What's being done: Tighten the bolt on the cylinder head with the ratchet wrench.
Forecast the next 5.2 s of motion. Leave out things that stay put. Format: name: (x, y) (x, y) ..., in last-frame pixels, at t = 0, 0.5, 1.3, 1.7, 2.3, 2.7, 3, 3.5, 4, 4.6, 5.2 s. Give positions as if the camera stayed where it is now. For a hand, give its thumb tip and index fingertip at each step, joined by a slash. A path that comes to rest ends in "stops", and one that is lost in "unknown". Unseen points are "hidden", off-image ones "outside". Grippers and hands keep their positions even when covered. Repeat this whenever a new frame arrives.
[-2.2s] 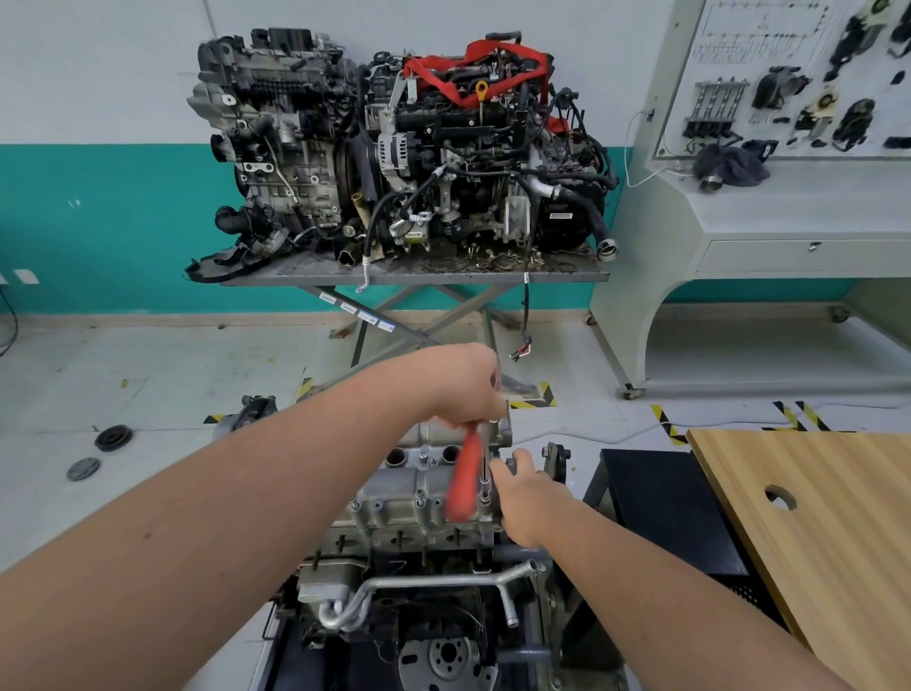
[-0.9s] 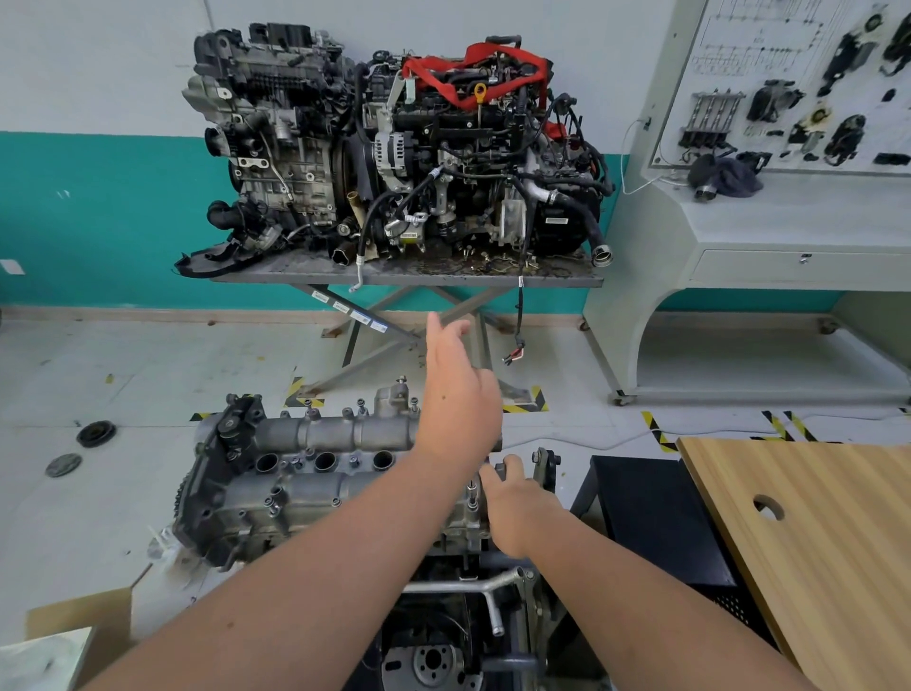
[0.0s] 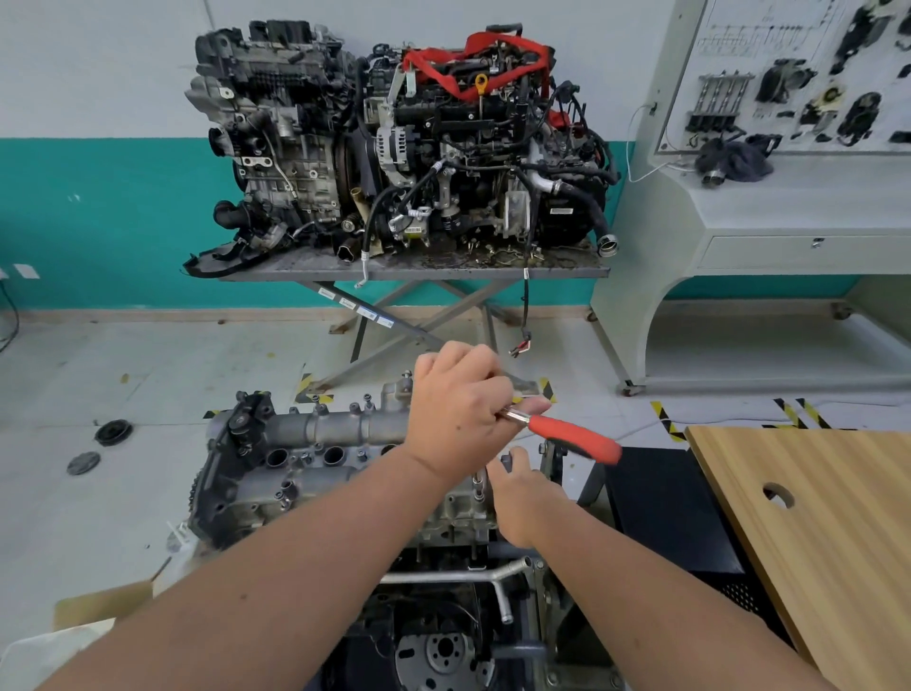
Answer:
red-handled ratchet wrench: (531, 422) (411, 398) (527, 449) (437, 368) (539, 455) (424, 392) (488, 351) (490, 427) (472, 352) (486, 435) (436, 355)
left hand: (539, 398)/(489, 414) (459, 358)/(497, 373) (545, 400)/(528, 422) (481, 367)/(496, 383) (555, 406)/(523, 424) (477, 360)/(497, 372) (466, 373)/(457, 370) (511, 376)/(526, 390) (470, 386)/(469, 394) (515, 385)/(527, 386) (488, 386)/(504, 397)
right hand: (514, 505)/(492, 456) (518, 511)/(496, 466) (502, 493)/(488, 462) (517, 512)/(496, 467) (502, 491)/(485, 468) (517, 514)/(495, 466) (520, 513)/(494, 459) (510, 503)/(496, 472) (522, 513)/(495, 456) (510, 507)/(498, 474) (521, 518)/(492, 457)

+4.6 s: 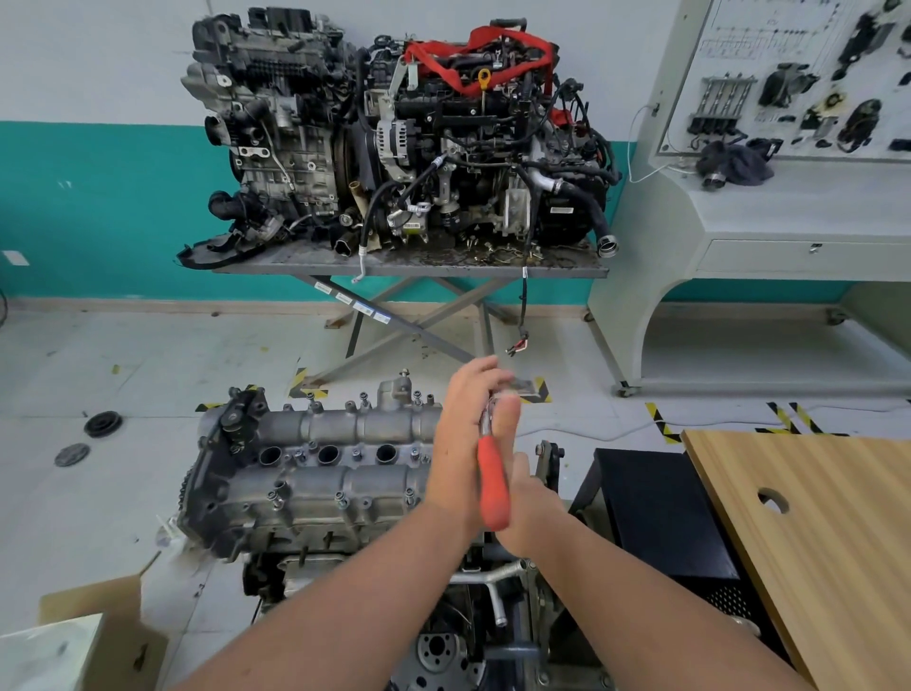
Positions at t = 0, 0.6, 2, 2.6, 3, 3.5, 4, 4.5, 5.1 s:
red-handled ratchet wrench: (487, 439) (436, 355) (499, 342) (455, 358) (459, 360) (469, 354) (470, 354) (472, 341) (493, 353)
left hand: (517, 389)/(530, 390) (489, 388)/(504, 399) (490, 377)/(490, 339) (464, 381)/(481, 367) (472, 387)/(481, 376) (482, 384)/(506, 385) (475, 382)/(488, 387) (488, 364)/(479, 370) (506, 360)/(498, 375)

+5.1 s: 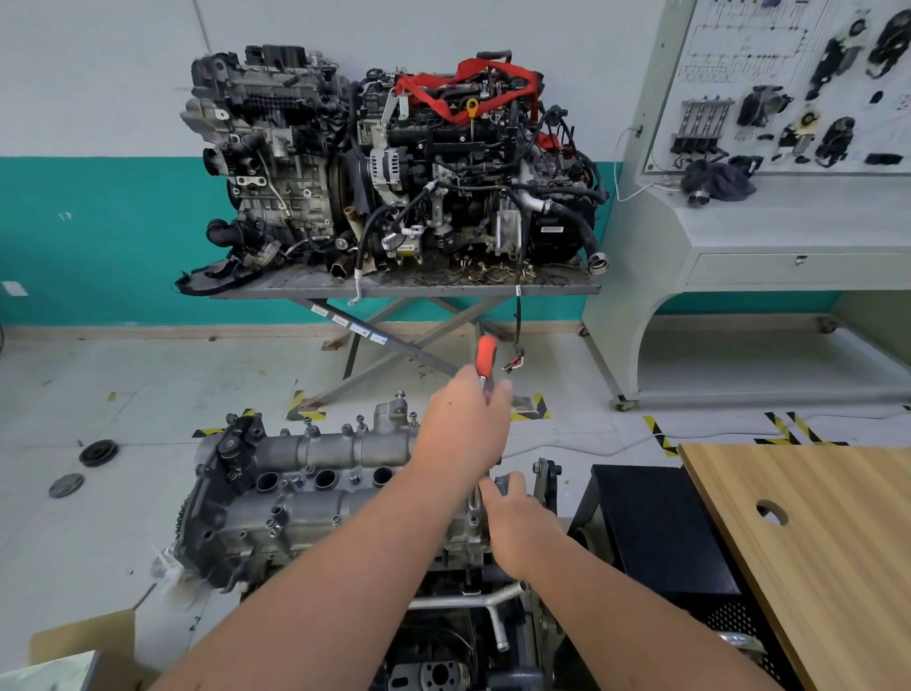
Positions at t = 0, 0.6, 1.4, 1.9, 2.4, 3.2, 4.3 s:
red-handled ratchet wrench: (484, 375) (463, 475) (516, 391) (527, 483) (412, 462) (456, 381) (472, 381)
left hand: (497, 381)/(489, 396) (483, 413)/(502, 413) (485, 415)/(499, 422) (541, 440)/(500, 462) (442, 407)/(484, 413) (463, 412)/(488, 425) (486, 397)/(490, 443)

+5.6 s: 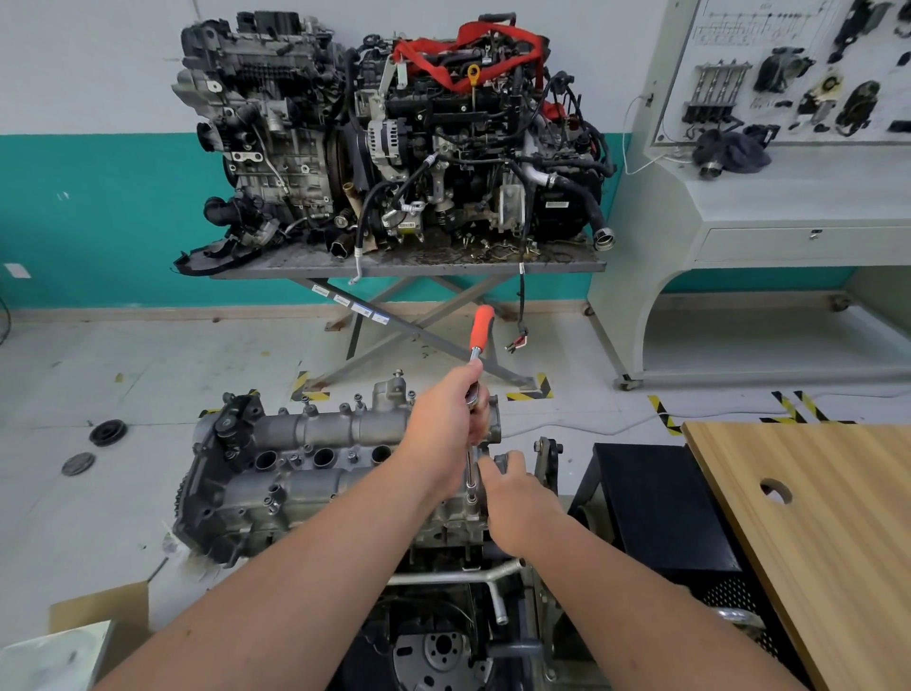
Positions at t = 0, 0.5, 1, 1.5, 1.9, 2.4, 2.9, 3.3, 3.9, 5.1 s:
red-handled ratchet wrench: (477, 349) (446, 299) (425, 331) (447, 349) (464, 351) (457, 357) (490, 348) (469, 352) (416, 315) (399, 330)
left hand: (475, 368)/(471, 406) (455, 316)/(455, 356) (434, 347)/(437, 382) (460, 364)/(456, 399) (473, 365)/(474, 410) (443, 392)/(487, 403) (500, 463)/(493, 498) (478, 476)/(485, 488) (430, 449)/(429, 464) (419, 451)/(421, 470)
right hand: (508, 514)/(488, 464) (510, 514)/(486, 463) (481, 518)/(475, 460) (473, 491)/(459, 444) (481, 444)/(452, 416) (434, 373)/(441, 391) (465, 356)/(471, 372) (441, 367)/(441, 384) (382, 333)/(388, 348) (369, 343)/(378, 357)

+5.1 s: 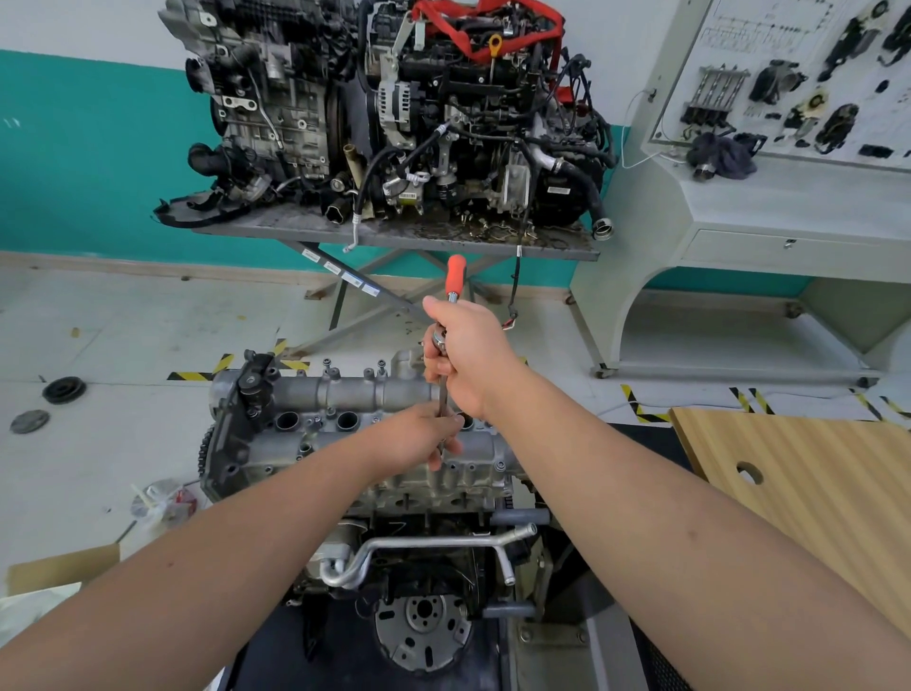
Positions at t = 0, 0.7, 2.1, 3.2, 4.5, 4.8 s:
red-handled ratchet wrench: (453, 296) (462, 299) (465, 387) (371, 380) (428, 406) (376, 359)
left hand: (461, 417)/(458, 436) (458, 431)/(450, 451) (444, 453)/(435, 471) (450, 437)/(430, 464) (425, 450)/(437, 444) (447, 442)/(425, 465)
right hand: (427, 307)/(437, 321) (435, 309)/(448, 325) (421, 357)/(407, 337) (401, 381)/(432, 387) (412, 378)/(391, 375) (395, 349)/(401, 344)

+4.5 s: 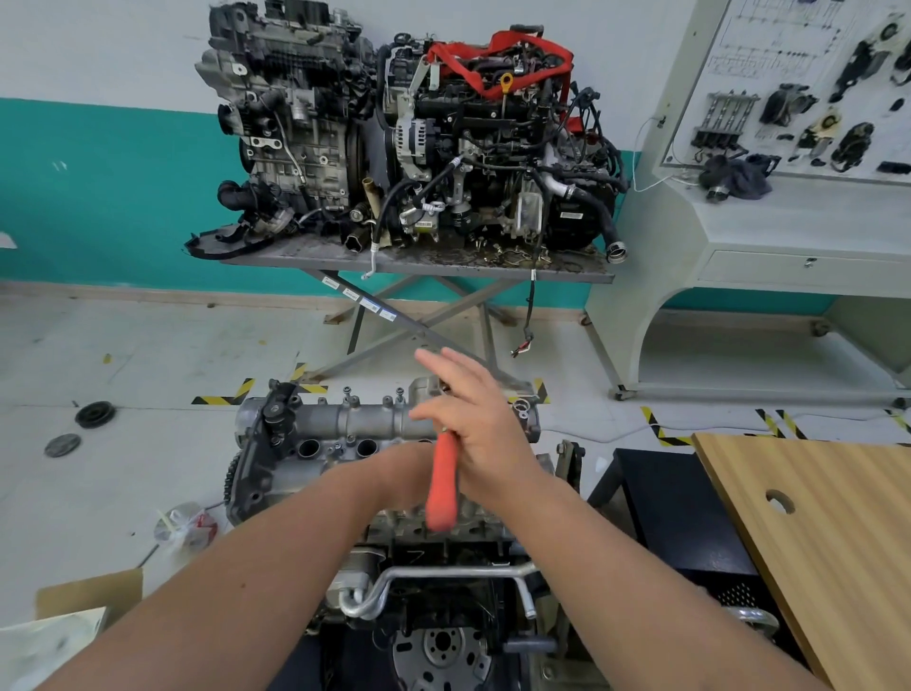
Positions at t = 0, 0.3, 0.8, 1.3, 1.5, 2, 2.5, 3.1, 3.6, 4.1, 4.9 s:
red-handled ratchet wrench: (447, 435) (396, 389) (481, 342) (446, 426) (400, 379) (496, 348) (435, 429) (395, 367) (528, 381) (398, 402) (461, 347)
left hand: (444, 478)/(456, 473) (466, 471)/(444, 493) (467, 473)/(445, 495) (453, 468)/(456, 476) (464, 471)/(448, 494) (464, 472)/(441, 497) (450, 468)/(463, 466) (464, 470)/(442, 497) (461, 474)/(444, 498) (453, 476)/(453, 473) (465, 473)/(441, 496)
right hand: (432, 409)/(411, 406) (415, 381)/(421, 374) (450, 356)/(449, 355) (440, 408)/(421, 397) (430, 383)/(436, 379) (438, 350)/(449, 358) (432, 401)/(418, 385) (423, 372)/(435, 380) (456, 358)/(466, 360) (409, 399)/(411, 372) (432, 371)/(433, 371)

